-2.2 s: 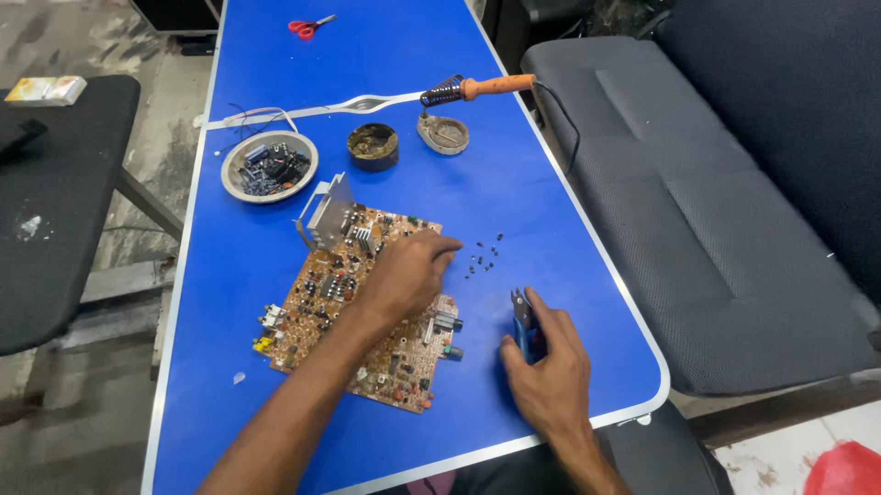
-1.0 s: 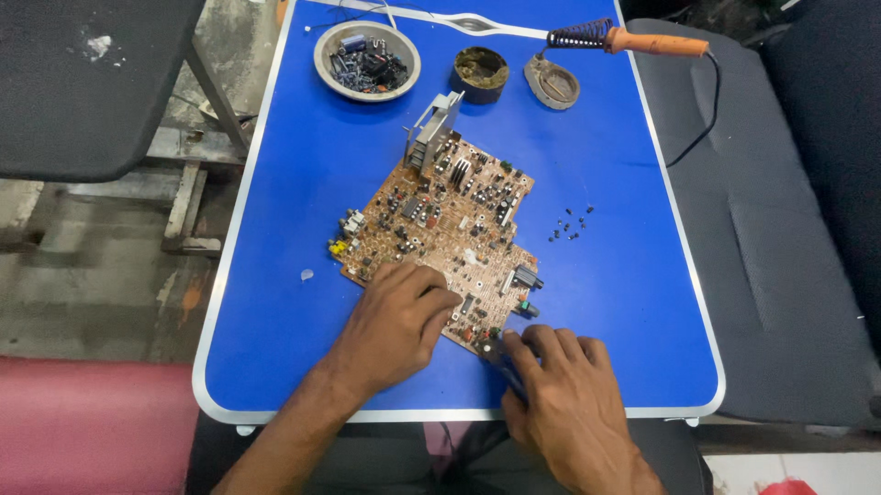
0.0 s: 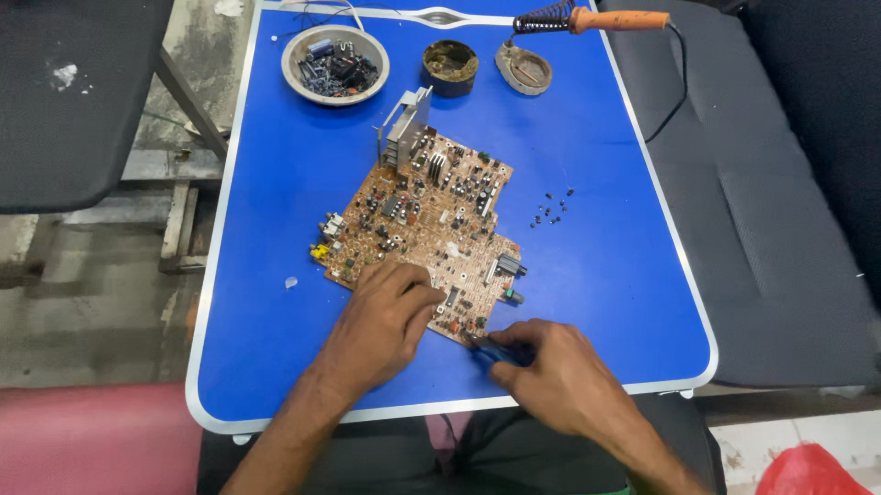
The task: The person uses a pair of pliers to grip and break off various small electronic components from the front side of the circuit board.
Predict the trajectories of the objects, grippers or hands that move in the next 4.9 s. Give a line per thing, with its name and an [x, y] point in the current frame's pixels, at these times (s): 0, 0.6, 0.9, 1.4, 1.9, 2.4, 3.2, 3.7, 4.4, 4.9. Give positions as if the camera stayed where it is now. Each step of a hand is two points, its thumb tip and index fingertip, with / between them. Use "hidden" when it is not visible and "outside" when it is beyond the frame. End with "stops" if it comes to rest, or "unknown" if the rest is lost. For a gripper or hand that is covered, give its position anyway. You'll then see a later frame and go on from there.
blue-handled pliers: [498, 353] [484, 351] [481, 351] [557, 263] [589, 266] [565, 256] [550, 322] [496, 353] [495, 360] [495, 351]
left hand: [437, 305]/[441, 299] [435, 302]/[441, 300] [435, 305]/[441, 302] [432, 305]/[441, 298] [435, 302]/[444, 295] [429, 294]/[436, 286] [458, 341]/[470, 304] [445, 338]/[456, 301] [446, 338]/[451, 299] [447, 339]/[449, 301]
right hand: [497, 369]/[486, 346] [490, 367]/[486, 330] [495, 378]/[488, 333] [559, 279]/[561, 246] [579, 278]/[594, 236] [561, 278]/[560, 227] [528, 333]/[528, 298] [498, 375]/[464, 322] [493, 375]/[459, 324] [484, 357]/[462, 324]

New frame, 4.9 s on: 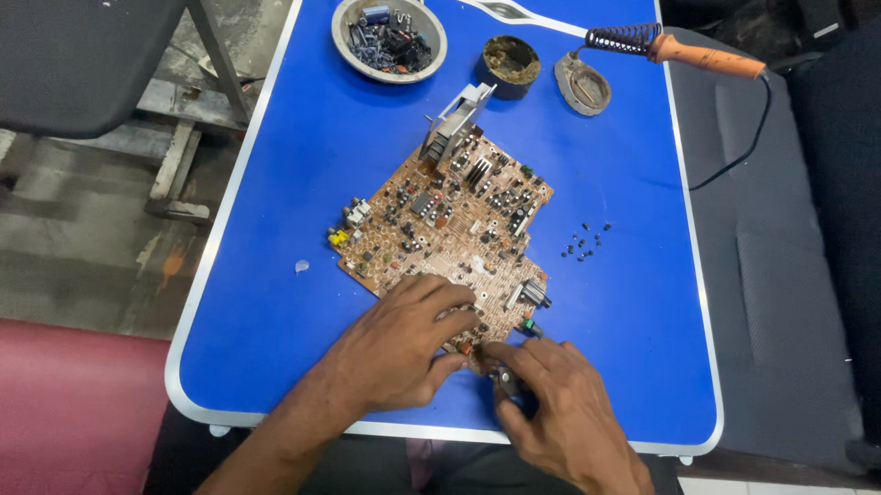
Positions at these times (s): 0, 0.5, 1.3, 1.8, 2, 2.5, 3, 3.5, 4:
blue-handled pliers: [513, 388] [501, 353] [600, 303] [649, 331] [705, 358] [514, 378] [498, 360] [497, 370] [497, 379]
small black electronic component: hidden hidden [601, 278] [570, 283] stops
right hand: [499, 391]/[482, 351] [483, 359]/[505, 370] [580, 303]/[574, 305] [634, 314]/[655, 296] [732, 337]/[707, 300] [532, 424]/[508, 339] [537, 396]/[506, 354] [510, 414]/[497, 334] [502, 416]/[499, 332]

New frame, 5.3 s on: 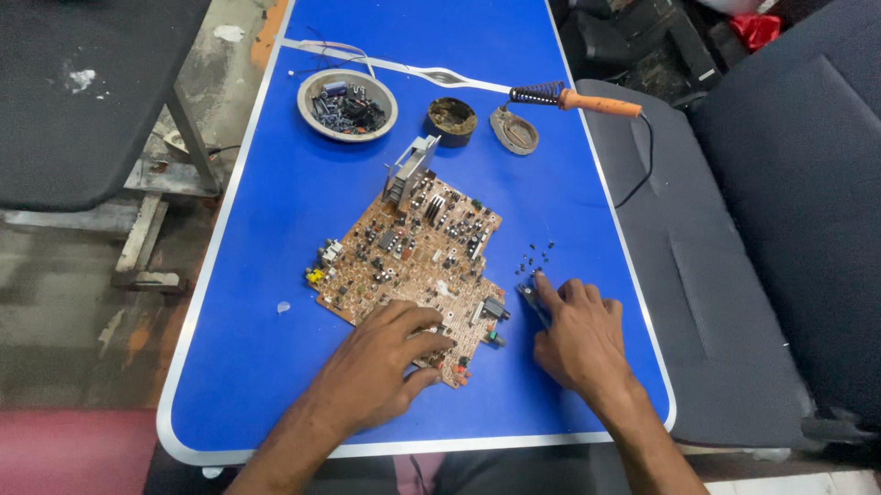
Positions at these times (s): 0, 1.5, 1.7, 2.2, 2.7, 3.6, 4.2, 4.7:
blue-handled pliers: [535, 305] [472, 378] [472, 379] [469, 384] [463, 379] [540, 299] [543, 349] [563, 313]
left hand: [441, 376]/[449, 346] [436, 369]/[443, 341] [437, 369]/[444, 341] [438, 367]/[447, 341] [440, 366]/[449, 340] [437, 362]/[446, 322] [358, 303]/[387, 294] [408, 306]/[419, 298]
right hand: [551, 331]/[537, 276] [487, 413]/[466, 353] [482, 412]/[466, 358] [476, 414]/[464, 349] [474, 417]/[472, 351] [555, 331]/[538, 275] [536, 369]/[532, 316] [548, 322]/[543, 280]

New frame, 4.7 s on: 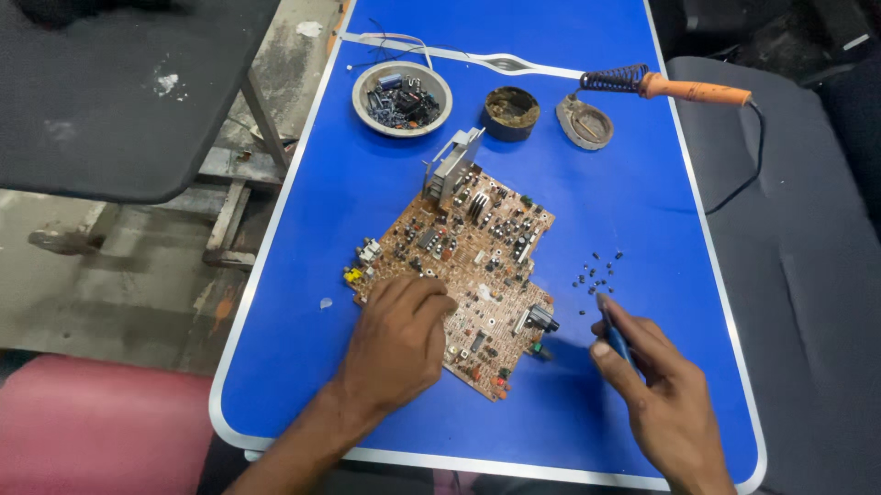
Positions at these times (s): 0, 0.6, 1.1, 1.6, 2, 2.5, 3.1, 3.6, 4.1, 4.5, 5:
blue-handled pliers: [617, 338] [507, 322] [499, 317] [504, 312] [482, 310] [538, 304] [613, 335] [548, 345] [496, 317] [489, 316] [485, 320]
left hand: [439, 315]/[453, 307] [455, 301]/[472, 283] [457, 296]/[475, 285] [456, 303]/[475, 287] [458, 302]/[476, 280] [454, 295]/[478, 277] [480, 310]/[471, 299] [473, 299]/[475, 294] [454, 296]/[471, 290] stops
right hand: [597, 347]/[597, 297] [514, 348]/[501, 291] [491, 329]/[494, 293] [501, 321]/[490, 311] [503, 336]/[491, 288] [530, 325]/[526, 286] [605, 345]/[613, 303] [546, 362]/[538, 310] [509, 342]/[492, 300] [507, 340]/[492, 308] [504, 334]/[491, 297]

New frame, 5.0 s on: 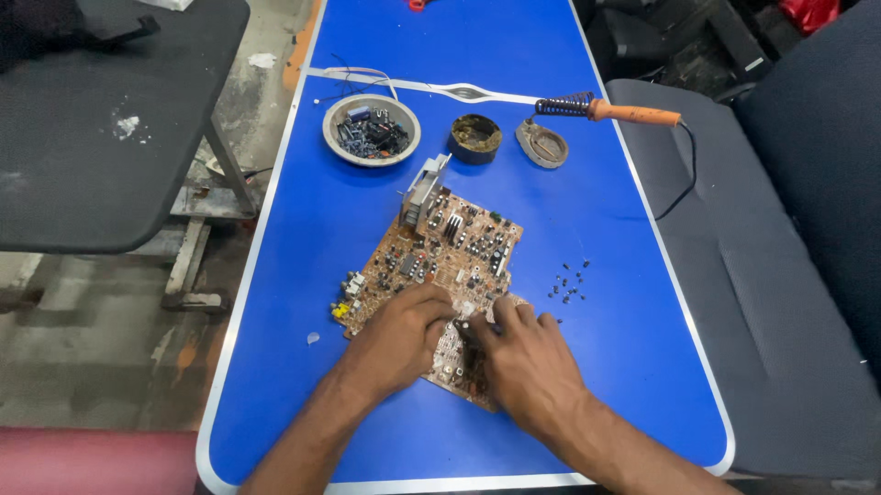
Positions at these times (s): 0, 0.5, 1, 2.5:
blue-handled pliers: [472, 338] [503, 328] [601, 309] [555, 349]
left hand: [441, 321]/[458, 313] [454, 332]/[454, 310] [458, 322]/[452, 324] [446, 292]/[453, 288]
right hand: [492, 350]/[476, 316] [514, 348]/[495, 314] [609, 351]/[588, 298] [557, 372]/[553, 315]

